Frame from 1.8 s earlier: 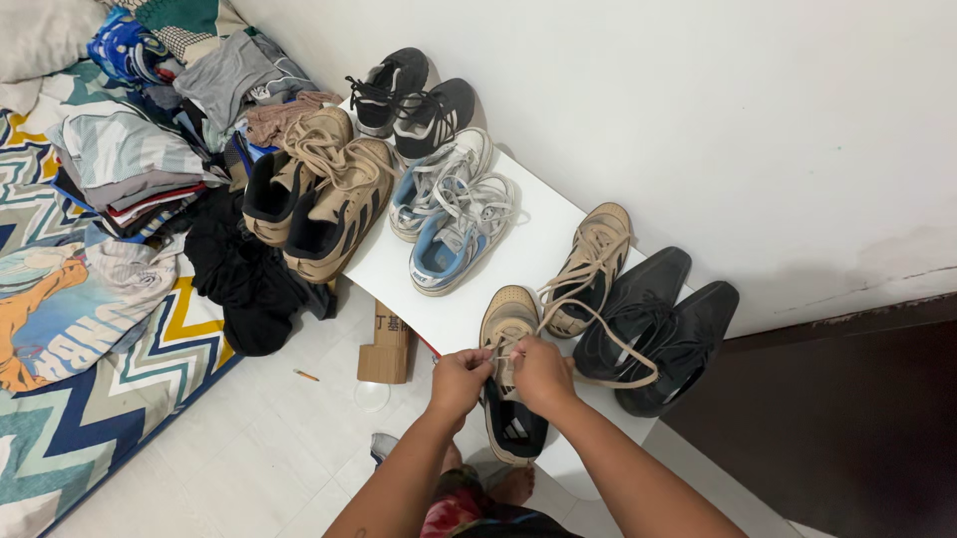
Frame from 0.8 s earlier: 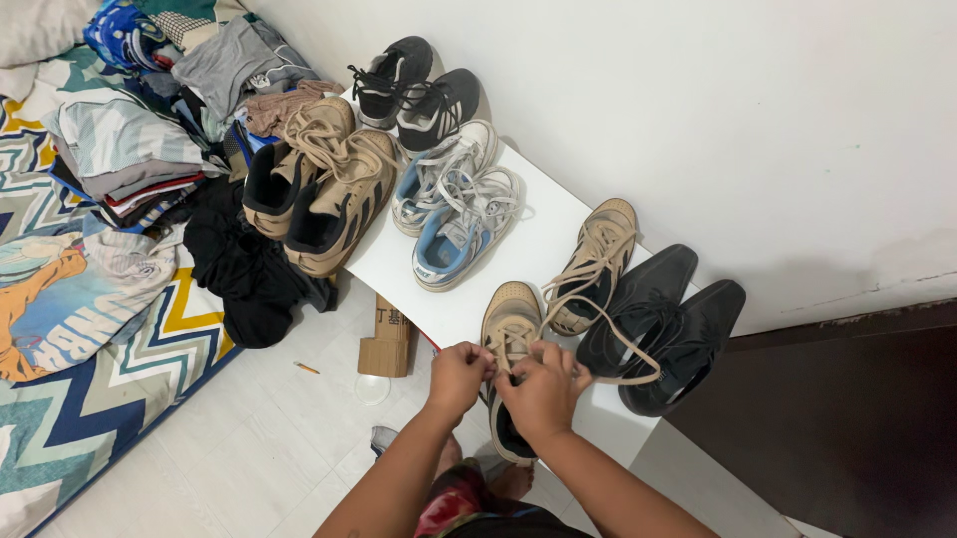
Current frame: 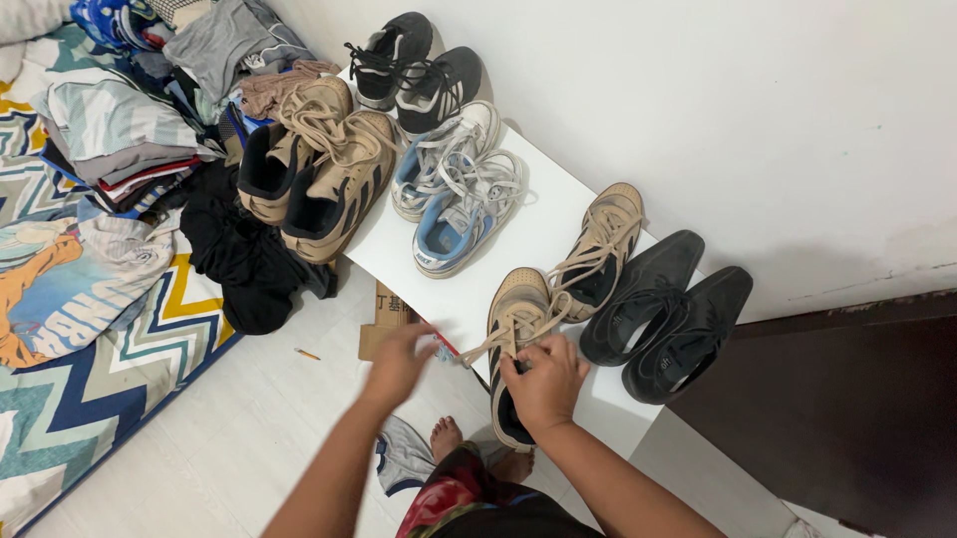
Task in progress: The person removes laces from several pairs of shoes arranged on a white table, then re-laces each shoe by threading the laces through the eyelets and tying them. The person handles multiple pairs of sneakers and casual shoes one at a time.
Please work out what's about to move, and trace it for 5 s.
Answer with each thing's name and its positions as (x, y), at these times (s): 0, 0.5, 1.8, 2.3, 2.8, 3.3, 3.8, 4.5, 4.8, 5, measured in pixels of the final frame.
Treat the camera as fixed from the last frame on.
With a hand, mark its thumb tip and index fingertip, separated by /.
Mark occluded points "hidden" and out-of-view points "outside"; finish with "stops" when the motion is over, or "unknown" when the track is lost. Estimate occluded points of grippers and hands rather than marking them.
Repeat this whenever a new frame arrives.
beige sneaker with black stripes: (519, 356) (517, 355) (517, 354) (517, 356) (521, 372) (518, 422) (518, 422) (518, 422) (518, 422) (507, 394)
beige shoelace: (495, 338) (496, 338) (513, 335) (513, 334) (506, 347) (483, 327) (425, 318) (392, 350) (439, 396) (492, 362)
left hand: (436, 345)/(430, 330) (466, 344)/(462, 347) (501, 342)/(496, 350) (504, 337)/(488, 341) (504, 278)/(494, 299) (424, 139)/(396, 215) unknown
right hand: (504, 359)/(519, 364) (509, 357)/(520, 361) (525, 360)/(539, 335) (525, 352)/(538, 339) (541, 363)/(545, 348) (503, 341)/(519, 325) (410, 258)/(413, 260) (391, 309)/(400, 290) (509, 322)/(516, 314) (515, 364)/(537, 344)

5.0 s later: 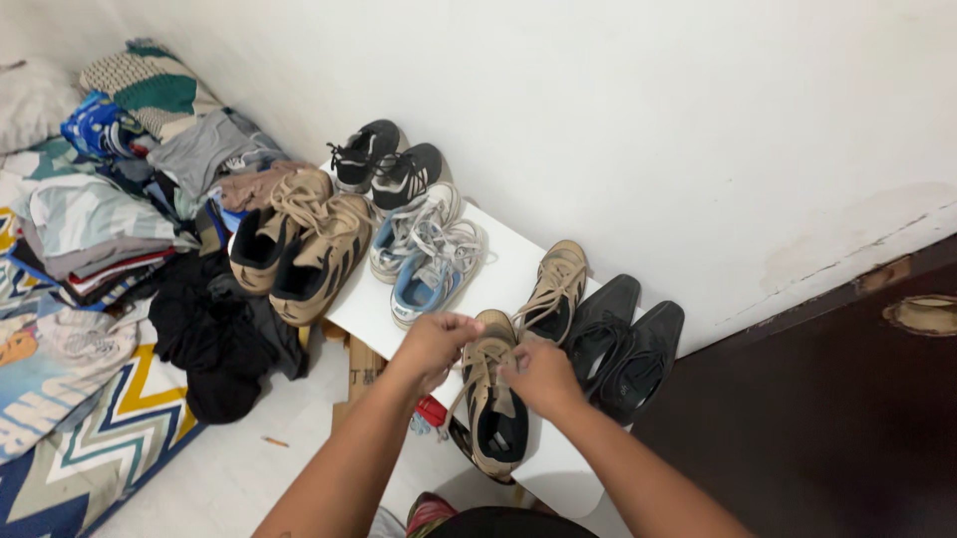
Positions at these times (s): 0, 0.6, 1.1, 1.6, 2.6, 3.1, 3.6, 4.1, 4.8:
beige sneaker with black stripes: (495, 393) (494, 376) (493, 375) (493, 378) (492, 375) (489, 374) (488, 372) (503, 408) (503, 408)
beige shoelace: (481, 366) (441, 352) (441, 350) (448, 347) (571, 336) (565, 341) (537, 341) (583, 311) (610, 288)
left hand: (481, 328)/(478, 329) (497, 372)/(493, 372) (501, 368)/(496, 367) (502, 372)/(495, 367) (494, 374)/(450, 343) (488, 373)/(461, 349) (486, 369)/(463, 345) (601, 313)/(597, 326) (547, 295)/(556, 319)
right hand: (500, 371)/(516, 355) (515, 370)/(513, 360) (515, 371)/(512, 362) (507, 365)/(507, 364) (666, 286)/(689, 266) (513, 347)/(521, 355) (572, 323)/(587, 337) (599, 308)/(610, 315) (819, 231)/(790, 260)

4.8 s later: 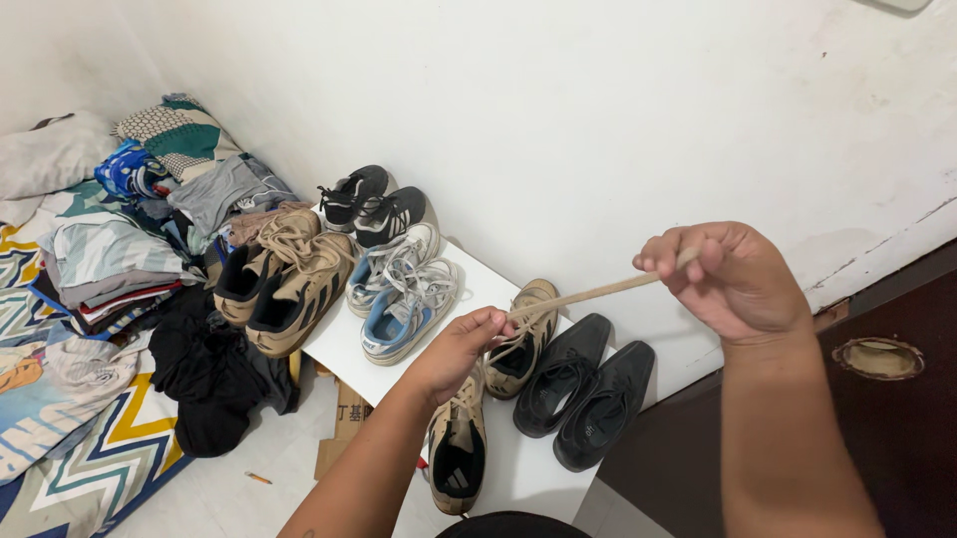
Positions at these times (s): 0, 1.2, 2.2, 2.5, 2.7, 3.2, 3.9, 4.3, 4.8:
beige sneaker with black stripes: (456, 433) (466, 405) (465, 402) (460, 398) stops
beige shoelace: (547, 305) (538, 391) (531, 387) (528, 383) (520, 385) (409, 426) (472, 382) (430, 401) (463, 386)
left hand: (500, 314)/(509, 337) (452, 413)/(448, 406) (448, 397)/(455, 402) (449, 402)/(448, 408) (437, 406)/(437, 413) (302, 441)/(298, 433) (455, 401)/(452, 396) (360, 420)/(369, 410) (436, 387)/(434, 387)
right hand: (712, 250)/(694, 277) (474, 405)/(478, 404) (464, 408)/(467, 407) (448, 412)/(470, 405) (453, 414)/(466, 417) (456, 410)/(468, 410) (457, 411)/(469, 411) (460, 413)/(472, 415) (467, 407)/(479, 386)

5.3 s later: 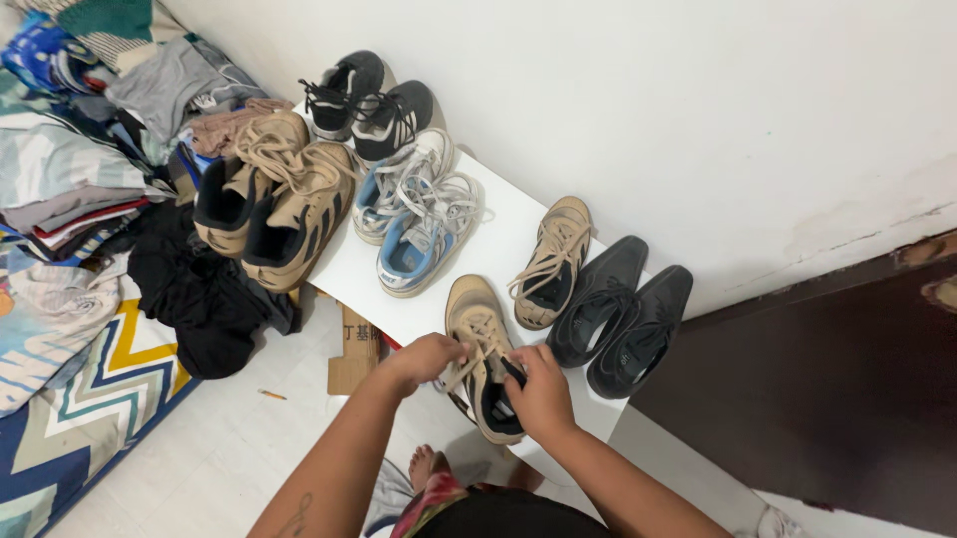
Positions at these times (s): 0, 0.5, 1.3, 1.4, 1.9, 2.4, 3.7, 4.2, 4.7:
beige sneaker with black stripes: (484, 357) (485, 367) (495, 422) (495, 422) (495, 422) (476, 364) (471, 351) stops
beige shoelace: (473, 356) (448, 336) (454, 383) (458, 374) (476, 394) (464, 351) (463, 336) (470, 336) (500, 345)
left hand: (468, 346)/(465, 359) (386, 246)/(386, 273) (421, 191)/(416, 92) (426, 179)/(389, 43) (458, 212)/(467, 208) (464, 350)/(464, 352) (485, 348)/(478, 350) (488, 352)/(480, 351) (482, 370)/(420, 329)
right hand: (507, 376)/(512, 355) (506, 376)/(513, 354) (419, 325)/(412, 316) (428, 321)/(425, 314) (461, 334)/(454, 318) (484, 380)/(503, 361) (493, 353)/(494, 350) (496, 348)/(494, 348) (574, 304)/(568, 311)

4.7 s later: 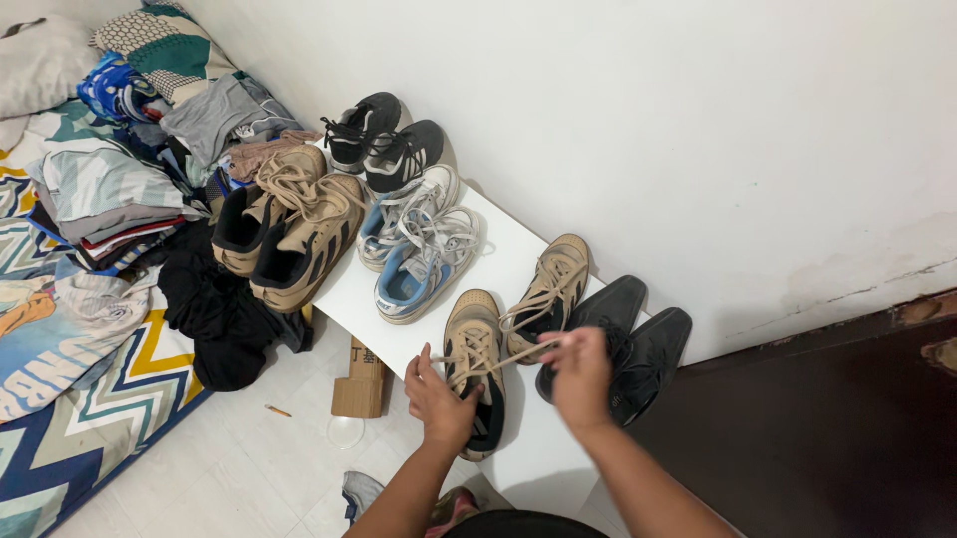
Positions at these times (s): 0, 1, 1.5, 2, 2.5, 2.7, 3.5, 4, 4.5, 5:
beige shoelace: (496, 365) (576, 374) (489, 340) (547, 359) (541, 355) (539, 353) (533, 352) (405, 394) (468, 346) (433, 381)
left hand: (481, 391)/(425, 345) (474, 379)/(450, 359) (463, 386)/(455, 379) (455, 385)/(454, 375) (455, 381)/(458, 373) (456, 382)/(458, 373) (450, 372)/(452, 377) (258, 429)/(266, 432) (461, 378)/(458, 377) (371, 397)/(365, 389)
right hand: (569, 331)/(564, 337) (684, 252)/(681, 255) (487, 360)/(484, 348) (468, 378)/(467, 361) (471, 374)/(472, 377) (469, 374)/(471, 375) (460, 390)/(473, 385) (464, 389)/(474, 393) stops

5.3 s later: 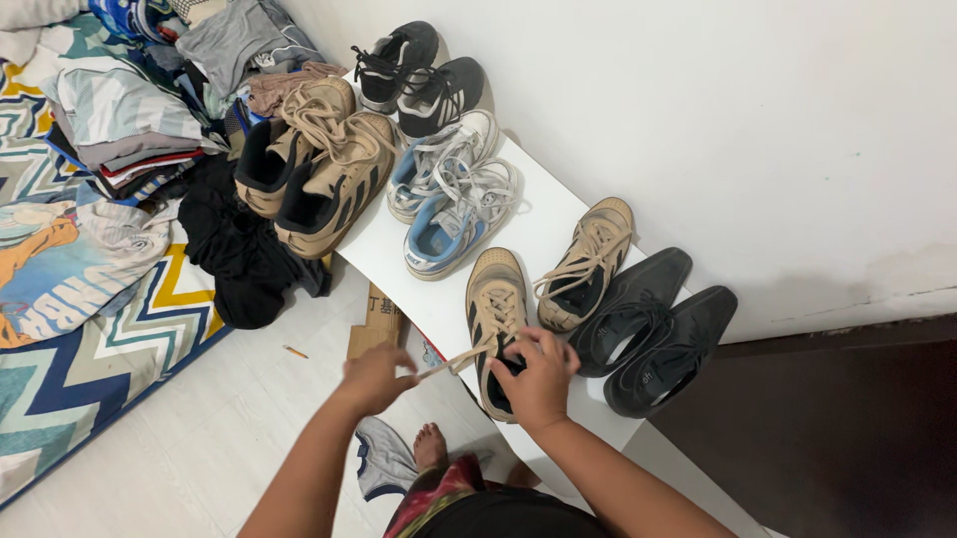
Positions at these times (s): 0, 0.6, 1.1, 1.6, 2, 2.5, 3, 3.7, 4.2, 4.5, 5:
beige sneaker with black stripes: (498, 333) (497, 333) (498, 339) (498, 350) (504, 398) (504, 398) (504, 398) (489, 349) stops
beige shoelace: (467, 354) (494, 322) (494, 322) (465, 336) (419, 305) (398, 264) (426, 357) (477, 339) (482, 332) (484, 329) (499, 350)
left hand: (414, 384)/(408, 376) (492, 368)/(479, 321) (494, 370)/(471, 340) (448, 299)/(443, 317) (313, 188)/(341, 211) (366, 206)/(378, 189) (416, 230)/(428, 224) (495, 364)/(484, 338) (488, 357)/(473, 332) (503, 359)/(485, 328) (497, 370)/(434, 315)
right hand: (493, 361)/(510, 358) (519, 361)/(526, 336) (511, 367)/(526, 345) (518, 373)/(529, 347) (480, 345)/(498, 313) (365, 281)/(364, 281) (509, 307)/(517, 304) (518, 355)/(527, 328) (519, 353)/(530, 334) (517, 346)/(513, 340) (556, 324)/(552, 328)

